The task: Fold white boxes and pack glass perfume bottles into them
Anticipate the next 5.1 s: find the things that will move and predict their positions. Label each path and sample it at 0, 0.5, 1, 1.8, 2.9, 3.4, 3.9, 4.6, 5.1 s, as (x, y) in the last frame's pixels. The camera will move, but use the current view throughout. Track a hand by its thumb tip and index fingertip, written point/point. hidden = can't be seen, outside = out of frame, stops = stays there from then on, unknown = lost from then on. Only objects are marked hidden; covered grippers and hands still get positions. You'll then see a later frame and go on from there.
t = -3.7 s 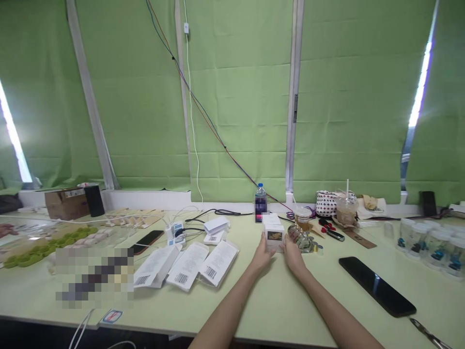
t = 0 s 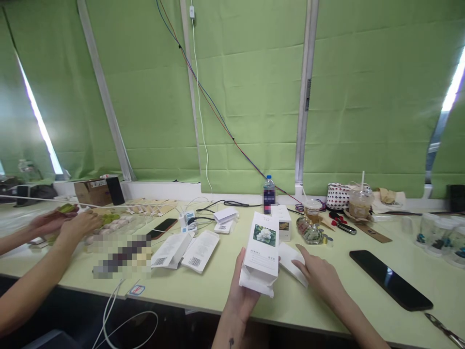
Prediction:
white box with white flower picture: (262, 251) (272, 249) (276, 249) (279, 251) (273, 240) stops
plain white cardboard insert: (294, 263) (297, 280) stops
left hand: (245, 246)/(266, 242) (256, 249)/(254, 238) (275, 272)/(265, 237) (276, 271)/(273, 252) (277, 281)/(268, 243) (284, 288)/(267, 248) (284, 281)/(270, 252) (280, 277)/(271, 254) (281, 276)/(274, 254)
right hand: (297, 260)/(296, 247) (290, 260)/(277, 243) (298, 258)/(284, 243) (298, 255)/(286, 239) (301, 263)/(293, 236) (298, 255)/(298, 267) (297, 254)/(297, 266) (297, 254)/(301, 261) (297, 257)/(291, 238)

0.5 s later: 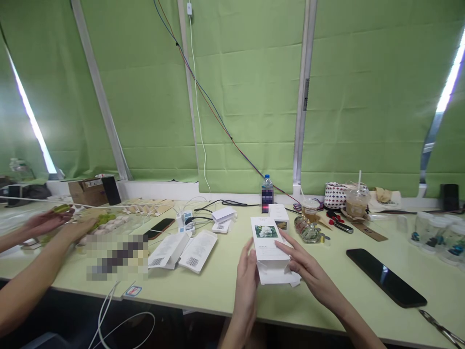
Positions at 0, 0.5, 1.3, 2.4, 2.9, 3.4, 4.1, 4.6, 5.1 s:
white box with white flower picture: (270, 249) (274, 249) (277, 251) (272, 240) (269, 237) (268, 237) (268, 236) (270, 238) (271, 239)
left hand: (254, 249)/(252, 238) (273, 272)/(263, 237) (274, 271)/(271, 252) (275, 281)/(266, 243) (282, 287)/(265, 248) (282, 281)/(269, 252) (278, 277)/(269, 254) (279, 276)/(272, 254) (278, 277)/(271, 257)
right hand: (288, 259)/(275, 243) (296, 258)/(282, 243) (296, 254)/(284, 239) (299, 262)/(291, 236) (296, 254)/(296, 266) (294, 253)/(295, 266) (294, 253)/(299, 260) (295, 256)/(289, 238) (298, 258)/(290, 242)

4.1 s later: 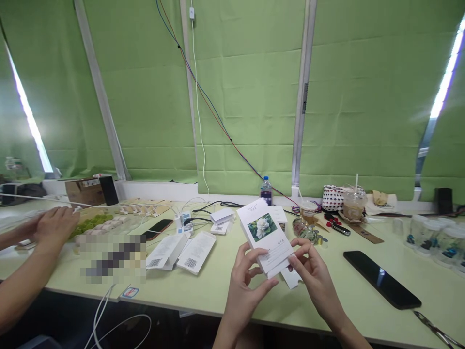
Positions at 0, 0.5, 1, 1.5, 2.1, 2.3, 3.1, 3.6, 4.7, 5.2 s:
white box with white flower picture: (267, 238) (268, 239) (270, 240) (270, 241) (271, 242) (271, 243) (269, 243) (266, 243) (256, 254) (256, 254)
plain white cardboard insert: (292, 277) (292, 277) (292, 277) (292, 277) (292, 277) (292, 277) (292, 277) (292, 277) (288, 260) (326, 294)
left hand: (276, 277)/(268, 255) (277, 277)/(271, 255) (276, 278)/(270, 258) (277, 278)/(269, 259) (277, 279)/(271, 259) (273, 273)/(272, 259) (269, 267)/(263, 260) (263, 261)/(248, 243) (254, 270)/(242, 252) (290, 276)/(287, 256)
right hand: (293, 255)/(297, 261) (294, 257)/(287, 239) (296, 259)/(289, 244) (292, 263)/(287, 249) (295, 261)/(287, 247) (297, 261)/(289, 246) (287, 266)/(284, 236) (285, 263)/(281, 236) (307, 255)/(299, 252) (330, 253)/(318, 264)

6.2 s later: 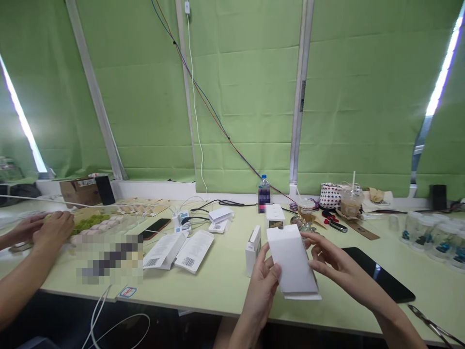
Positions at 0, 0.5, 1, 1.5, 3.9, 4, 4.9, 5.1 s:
white box with white flower picture: (253, 251) (253, 251) (253, 251) (253, 251) (262, 252) (263, 251) (270, 261) (272, 264)
plain white cardboard insert: (293, 262) (293, 265) (301, 276) (307, 258) (280, 274) (280, 274) (286, 261) (285, 253)
left hand: (279, 262)/(274, 241) (284, 269)/(273, 244) (292, 282)/(282, 256) (252, 265)/(239, 227) (272, 262)/(260, 244) (273, 258)/(261, 244) (280, 264)/(268, 249) (289, 270)/(278, 251)
right hand: (312, 257)/(302, 234) (307, 254)/(297, 237) (308, 256)/(303, 265) (324, 246)/(312, 245) (293, 249)/(283, 251) (293, 250)/(284, 253) (304, 241)/(302, 251) (304, 240)/(303, 251)

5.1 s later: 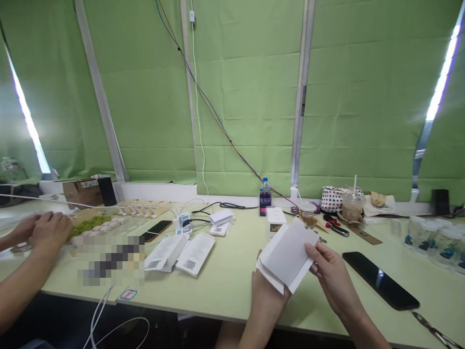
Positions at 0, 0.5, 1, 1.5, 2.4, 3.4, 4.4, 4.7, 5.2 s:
white box with white flower picture: (274, 268) (280, 276) (290, 288) (291, 287) (281, 278) stops
plain white cardboard insert: (288, 256) (298, 257) (298, 258) (298, 255) (283, 261) (281, 260) (281, 272) (279, 271) (278, 265)
left hand: (292, 274)/(280, 254) (300, 283)/(275, 254) (304, 290)/(281, 258) (302, 290)/(282, 259) (294, 274)/(275, 256) (292, 273)/(266, 251) (271, 269)/(273, 281) (277, 281)/(275, 258) (272, 271)/(264, 250)
right hand: (307, 244)/(306, 254) (311, 245)/(320, 263) (311, 247)/(321, 266) (312, 247)/(315, 260) (296, 253)/(294, 263) (290, 265)/(293, 273) (293, 272)/(291, 272) (296, 278)/(288, 265) (292, 276)/(283, 256)

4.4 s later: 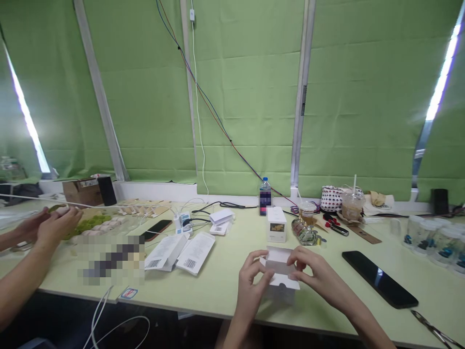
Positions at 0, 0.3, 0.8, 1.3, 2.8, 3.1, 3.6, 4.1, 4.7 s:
white box with white flower picture: (280, 279) (279, 279) (278, 277) (280, 277) (343, 304) (297, 274) (275, 261) stops
left hand: (270, 268)/(273, 280) (277, 279)/(275, 257) (272, 270)/(264, 249) (275, 272)/(270, 248) (326, 325)/(313, 308) (279, 291)/(283, 280) (271, 263)/(264, 240) (264, 258)/(260, 245) (262, 257)/(263, 247)
right hand: (292, 271)/(290, 271) (295, 276)/(288, 264) (291, 275)/(282, 255) (292, 275)/(281, 256) unknown

